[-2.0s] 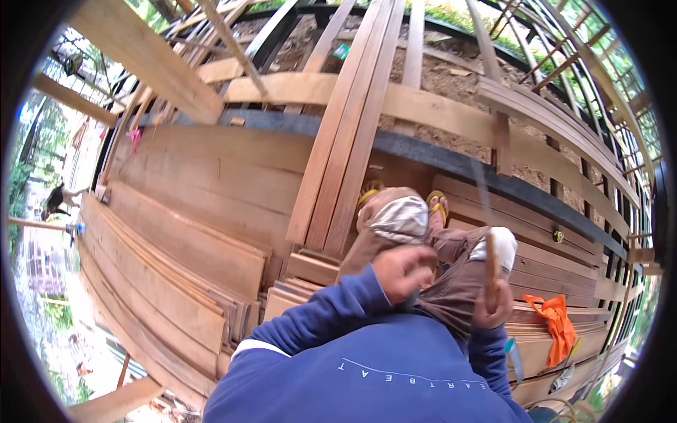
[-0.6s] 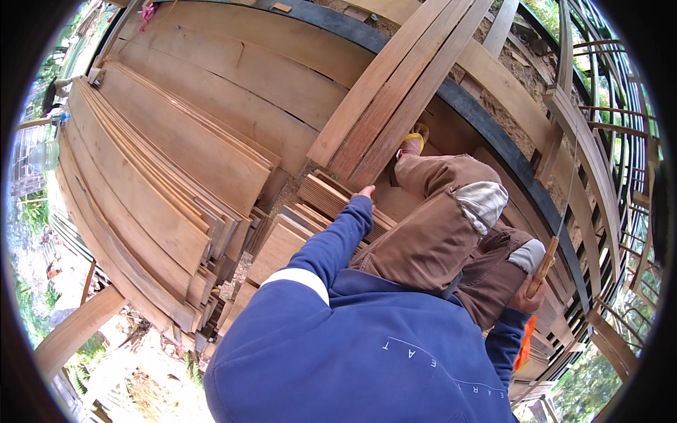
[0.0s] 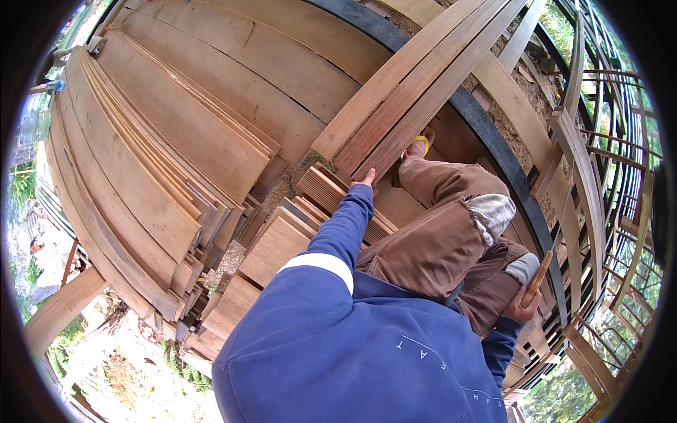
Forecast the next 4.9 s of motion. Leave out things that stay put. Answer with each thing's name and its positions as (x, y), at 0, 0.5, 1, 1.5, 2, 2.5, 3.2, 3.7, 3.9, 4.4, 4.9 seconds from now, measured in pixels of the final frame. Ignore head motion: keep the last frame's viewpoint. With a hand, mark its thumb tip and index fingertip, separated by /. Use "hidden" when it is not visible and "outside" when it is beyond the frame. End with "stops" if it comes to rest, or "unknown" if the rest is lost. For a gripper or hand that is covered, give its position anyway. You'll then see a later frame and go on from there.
long brown wooden plank: (442, 87) (444, 86) (443, 89) (440, 87) (445, 92) (462, 76) (440, 89) (438, 88) (434, 85) (435, 86) (597, 171)
left hand: (372, 168)/(365, 181) (373, 168)/(368, 179) (372, 167)/(365, 180) (370, 169)/(363, 180) (371, 169)/(363, 180) (368, 172)/(362, 181) (371, 172)/(363, 180) (370, 171)/(362, 180) (365, 172)/(358, 180) (368, 176)/(359, 183) (402, 220)/(393, 222)

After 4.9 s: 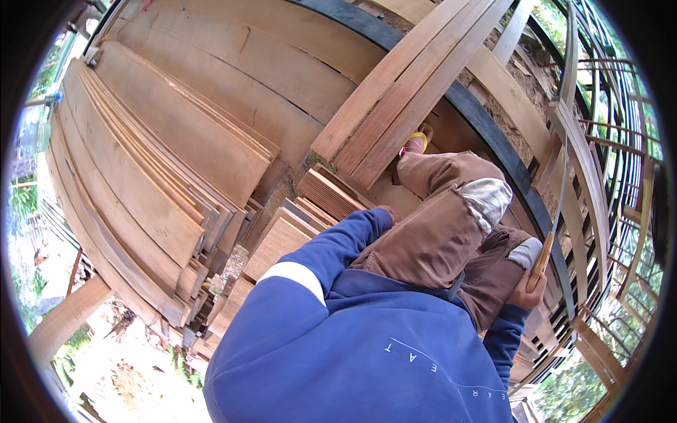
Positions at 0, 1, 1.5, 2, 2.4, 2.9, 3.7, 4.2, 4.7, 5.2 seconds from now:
hand saw with wooden handle: (554, 226) (556, 247) (559, 242) (515, 296) (464, 318) (546, 267) (491, 190) (487, 190) (519, 227) (549, 244)
try square with teal handle: hidden (468, 352) (468, 352) (468, 352) (468, 352) (468, 352) (470, 351) (480, 349) (551, 300) (546, 271)
left hand: (402, 217)/(393, 219) (453, 172)/(464, 127) (467, 172)/(477, 139) (468, 165)/(477, 142) (469, 160)/(477, 138) (531, 260)/(523, 266) (493, 205)/(484, 205) (490, 207)/(481, 204) (476, 281)/(478, 273) (526, 290)/(528, 283)
right hand: (530, 270)/(535, 269) (517, 272)/(522, 275) (517, 272)/(523, 274) (476, 324)/(480, 323) (427, 347)/(431, 345) (500, 330)/(507, 330) (459, 331)/(460, 339) (474, 332)/(471, 340) (498, 316)/(522, 319) (482, 307)/(507, 301)

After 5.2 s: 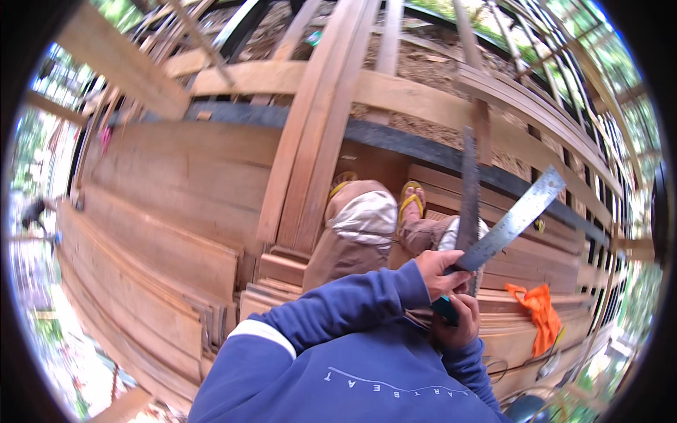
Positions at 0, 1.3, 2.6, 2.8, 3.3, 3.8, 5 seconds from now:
hand saw with wooden handle: (469, 217) (475, 222) stops
try square with teal handle: (492, 241) (288, 229) (286, 243) stops
left hand: (464, 276)/(469, 266) (279, 234)/(287, 221) (260, 229)/(255, 219) (262, 228)/(256, 219) stops
right hand: (441, 311)/(457, 295) (453, 297)/(461, 278) (455, 295)/(462, 276) stops

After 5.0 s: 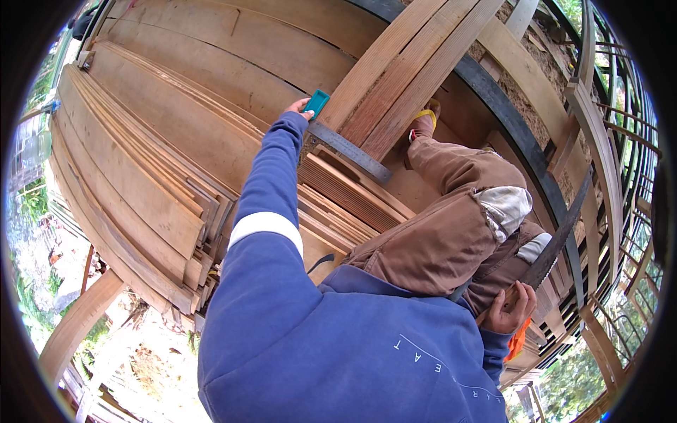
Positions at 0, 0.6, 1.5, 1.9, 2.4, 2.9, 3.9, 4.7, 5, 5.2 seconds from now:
hand saw with wooden handle: (550, 252) (550, 254) (552, 253) (553, 252) (548, 257) (549, 255) (538, 274) (537, 270) stops
try square with teal handle: (340, 145) (343, 142) (343, 142) (344, 142) (348, 141) (349, 140) (535, 203) (543, 311) (537, 311) (537, 310)
left hand: (314, 111)/(311, 99) (317, 110)/(315, 99) (317, 111)/(315, 99) (317, 111)/(315, 99) (319, 109)/(318, 98) (322, 108)/(321, 96) (512, 171)/(499, 120) (342, 132)/(346, 136) (347, 132)/(337, 149) (354, 131)/(343, 152)
right hand: (505, 295)/(519, 283) (506, 293)/(520, 282) (506, 294)/(520, 282) (506, 293)/(520, 282) (507, 291)/(521, 281) (508, 291)/(521, 280) (544, 296)/(565, 287) (573, 296)/(566, 286) (560, 298)/(552, 289) (557, 298)/(550, 286)

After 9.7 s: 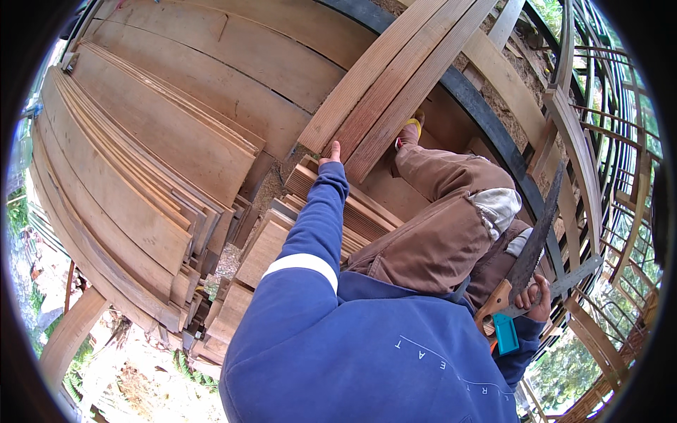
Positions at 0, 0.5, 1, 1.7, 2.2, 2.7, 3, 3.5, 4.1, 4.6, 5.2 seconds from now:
hand saw with wooden handle: (528, 259) (527, 259) (525, 253) (514, 244) (521, 242) (511, 245) (513, 242) (514, 241) (515, 241) (516, 239) (510, 244)
try square with teal handle: (531, 299) (531, 300) (532, 299) (525, 280) (513, 233) (322, 139) (328, 151) (327, 149) (329, 151) (333, 151) (296, 129)
left hand: (338, 139)/(331, 162) (337, 139)/(331, 163) (345, 154)/(325, 165) (473, 289)/(503, 269) (475, 202)/(481, 188) (290, 101)/(286, 101) (306, 113)/(301, 109) (299, 120)/(298, 110) (305, 118)/(301, 111) (308, 117)/(305, 110) (264, 105)/(259, 99)
right hand: (547, 281)/(538, 275) (546, 282)/(537, 277) (550, 281)/(540, 271) (559, 267)/(555, 253) (544, 276)/(536, 237) (505, 284)/(522, 266) (509, 282)/(524, 267) (512, 279)/(524, 264) (513, 278)/(525, 263) (514, 276)/(525, 261) (511, 281)/(528, 268)

